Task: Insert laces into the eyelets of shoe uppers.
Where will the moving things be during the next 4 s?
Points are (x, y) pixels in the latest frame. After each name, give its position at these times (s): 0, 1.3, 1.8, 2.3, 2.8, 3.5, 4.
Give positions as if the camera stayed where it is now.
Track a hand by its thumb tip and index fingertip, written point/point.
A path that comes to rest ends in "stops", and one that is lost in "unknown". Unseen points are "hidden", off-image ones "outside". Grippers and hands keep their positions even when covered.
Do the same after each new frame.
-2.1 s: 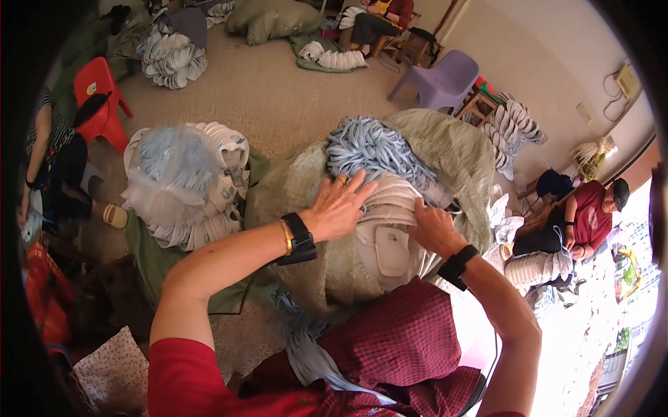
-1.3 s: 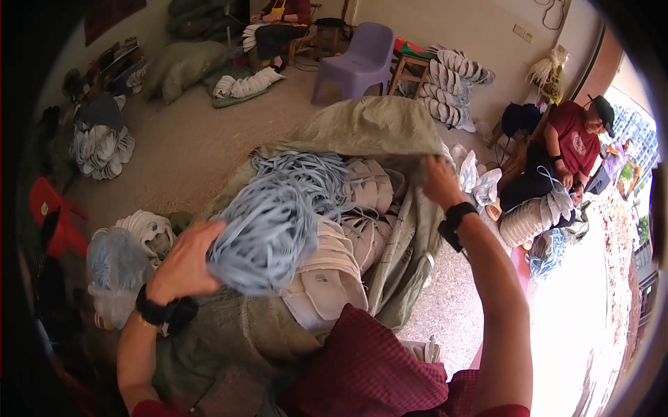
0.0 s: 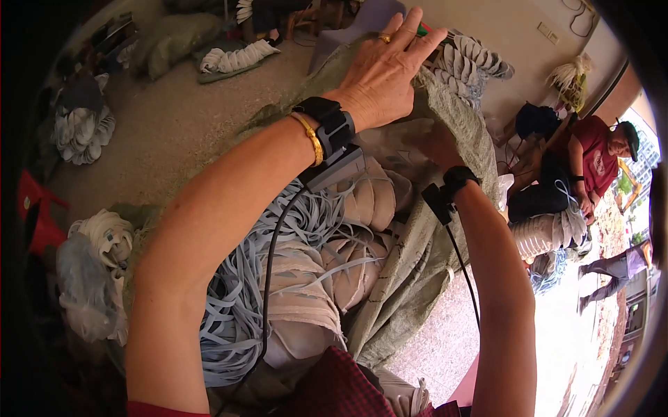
green woven sack: (428, 208) (369, 259) (470, 302) (438, 340) outside stops
long stack of white shoe uppers: (353, 266) hidden outside outside outside (267, 287) (237, 300)
long stack of white shoe uppers: (371, 193) hidden hidden outside outside (441, 293) (443, 358)
left hand: (405, 72)/(438, 34) (372, 284)/(376, 265) (423, 366)/(391, 333) (550, 238)/(551, 213) outside/(535, 398) (211, 224)/(183, 168) (198, 262)/(188, 192)

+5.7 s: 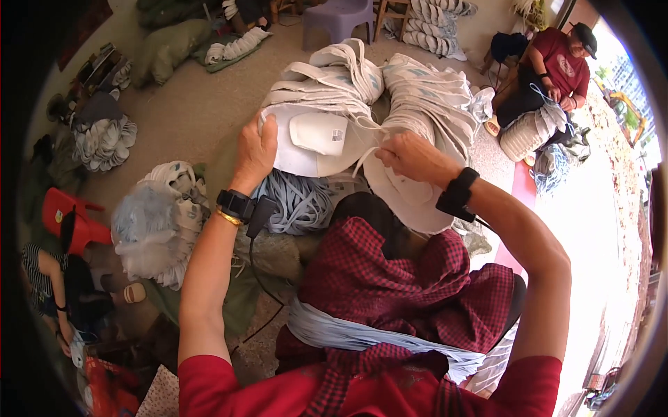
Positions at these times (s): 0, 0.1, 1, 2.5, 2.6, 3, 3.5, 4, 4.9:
long stack of white shoe uppers: (324, 104) (325, 104) (323, 105) (323, 105) (323, 105) (323, 105) (314, 105) (303, 75) (348, 73)
left hand: (273, 118)/(277, 116) (273, 118)/(275, 115) (362, 350)/(353, 345) (436, 243)/(436, 219) (433, 253)/(428, 230) (408, 165)/(407, 149) (284, 165)/(276, 166) (289, 126)/(279, 140) (346, 136)/(334, 127)
right hand: (383, 157)/(390, 159) (392, 158)/(401, 164) (478, 271)/(472, 265) (471, 263)/(469, 248) (468, 262)/(467, 248) (471, 252)/(463, 228) (459, 163)/(444, 170) (459, 188)/(447, 192) (535, 164)/(530, 156)

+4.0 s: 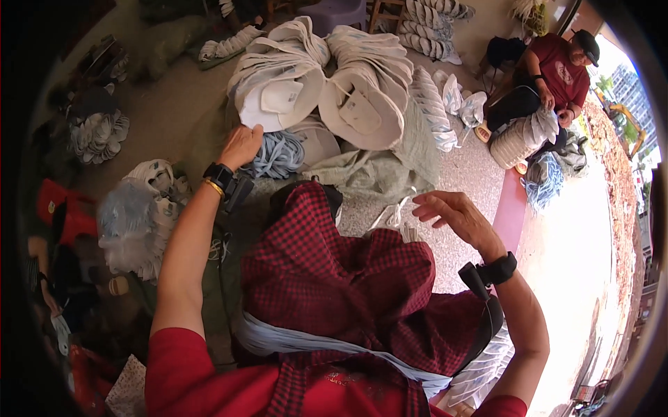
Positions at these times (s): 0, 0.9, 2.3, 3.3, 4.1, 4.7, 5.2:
long stack of white shoe uppers: (277, 75) (307, 72) (289, 69) (286, 95) (285, 85) (284, 83) (280, 85)
left hand: (259, 126)/(251, 140) (305, 138)/(294, 128) (285, 80)/(287, 72) (248, 113)/(247, 113) (242, 122)/(246, 94) (239, 125)/(244, 95) (237, 126)/(242, 95)
right hand: (429, 196)/(418, 199) (519, 172)/(514, 163) (410, 173)/(405, 159) (384, 159)/(386, 151) (401, 203)/(408, 187) stops

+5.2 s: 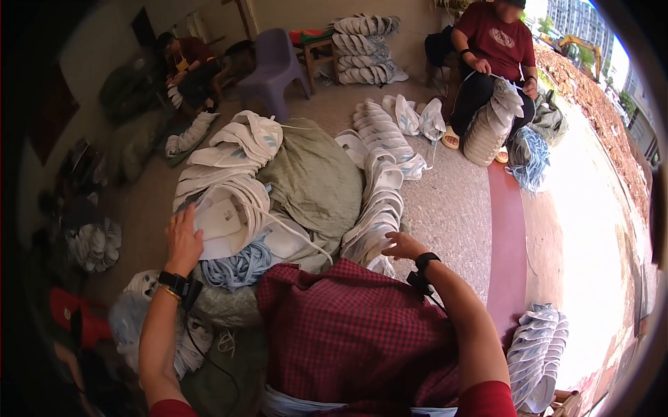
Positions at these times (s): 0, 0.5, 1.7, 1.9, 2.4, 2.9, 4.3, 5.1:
long stack of white shoe uppers: (378, 208) (378, 208) (378, 208) (378, 208) (377, 229) (373, 242) (379, 218) (360, 265)
short stack of white shoe uppers: (353, 148) (353, 148) (353, 148) (353, 148) (348, 147) (347, 153) (365, 142) (417, 222)
left hand: (197, 233)/(191, 203) (217, 228)/(214, 194) (346, 168)/(342, 160) (338, 177)/(331, 160) (346, 184)/(339, 176) (349, 184)/(341, 174) (350, 188)/(343, 173) (353, 249)/(358, 238)
right hand: (383, 252)/(386, 236) (399, 243)/(401, 230) (391, 162)/(391, 147) (386, 145)/(387, 137) (362, 150)/(365, 145) (362, 162)/(368, 159) (388, 147)/(389, 140) (438, 234)/(441, 231)

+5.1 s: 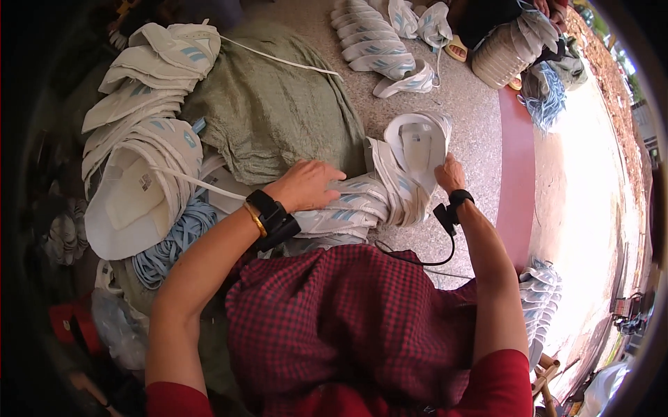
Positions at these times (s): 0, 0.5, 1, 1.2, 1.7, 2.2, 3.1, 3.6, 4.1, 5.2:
long stack of white shoe uppers: (344, 206) (354, 202) (368, 219) stops
short stack of white shoe uppers: (417, 148) (505, 158) (476, 134) (462, 120) (357, 137) (353, 160) (213, 204) (169, 280) (133, 301) outside
short stack of white shoe uppers: (395, 190) (423, 205) (423, 205) (423, 205) (423, 205) (423, 205) (434, 184) (629, 264) (406, 381) outside
left hand: (334, 192)/(340, 174) (340, 200)/(345, 189) (399, 166)/(386, 135) (422, 153)/(385, 70) (288, 108)/(293, 87) (304, 116)/(313, 105) (149, 216)/(177, 186) (120, 325)/(124, 277) (119, 361)/(120, 325) outside
right hand: (442, 164)/(445, 159) (519, 175)/(523, 177) (488, 164)/(484, 152) (476, 167)/(474, 154) (433, 202)/(414, 160) (425, 219)/(394, 197) (440, 217)/(437, 192) unknown

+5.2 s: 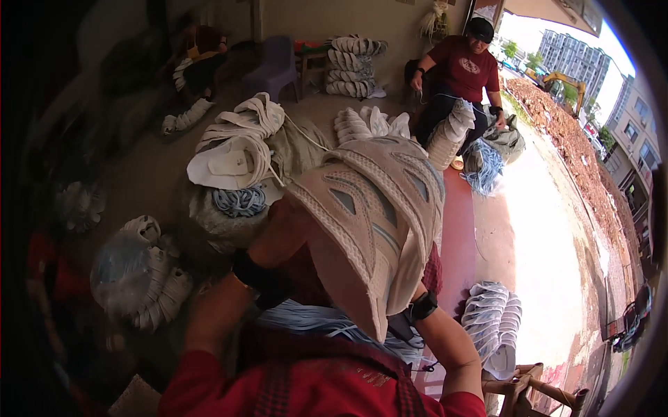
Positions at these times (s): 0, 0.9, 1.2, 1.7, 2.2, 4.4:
long stack of white shoe uppers: (345, 209) (345, 209) (345, 209) (345, 209) (345, 209) (327, 221)
short stack of white shoe uppers: (371, 214) (365, 237) (360, 241) (355, 246) (360, 246) (363, 223)
short stack of white shoe uppers: (402, 266) (363, 257) (359, 260) (353, 262) (357, 256) (363, 219)
left hand: (318, 220)/(327, 196) (329, 214)/(332, 201) (330, 211)/(332, 203) (347, 222)/(356, 191) (357, 244)/(360, 205) (353, 258)/(362, 218)
right hand: (374, 251)/(363, 232) (407, 239)/(380, 234) (395, 249)/(380, 246) (404, 239)/(416, 218) (412, 225)/(402, 224) (347, 213)/(353, 198)

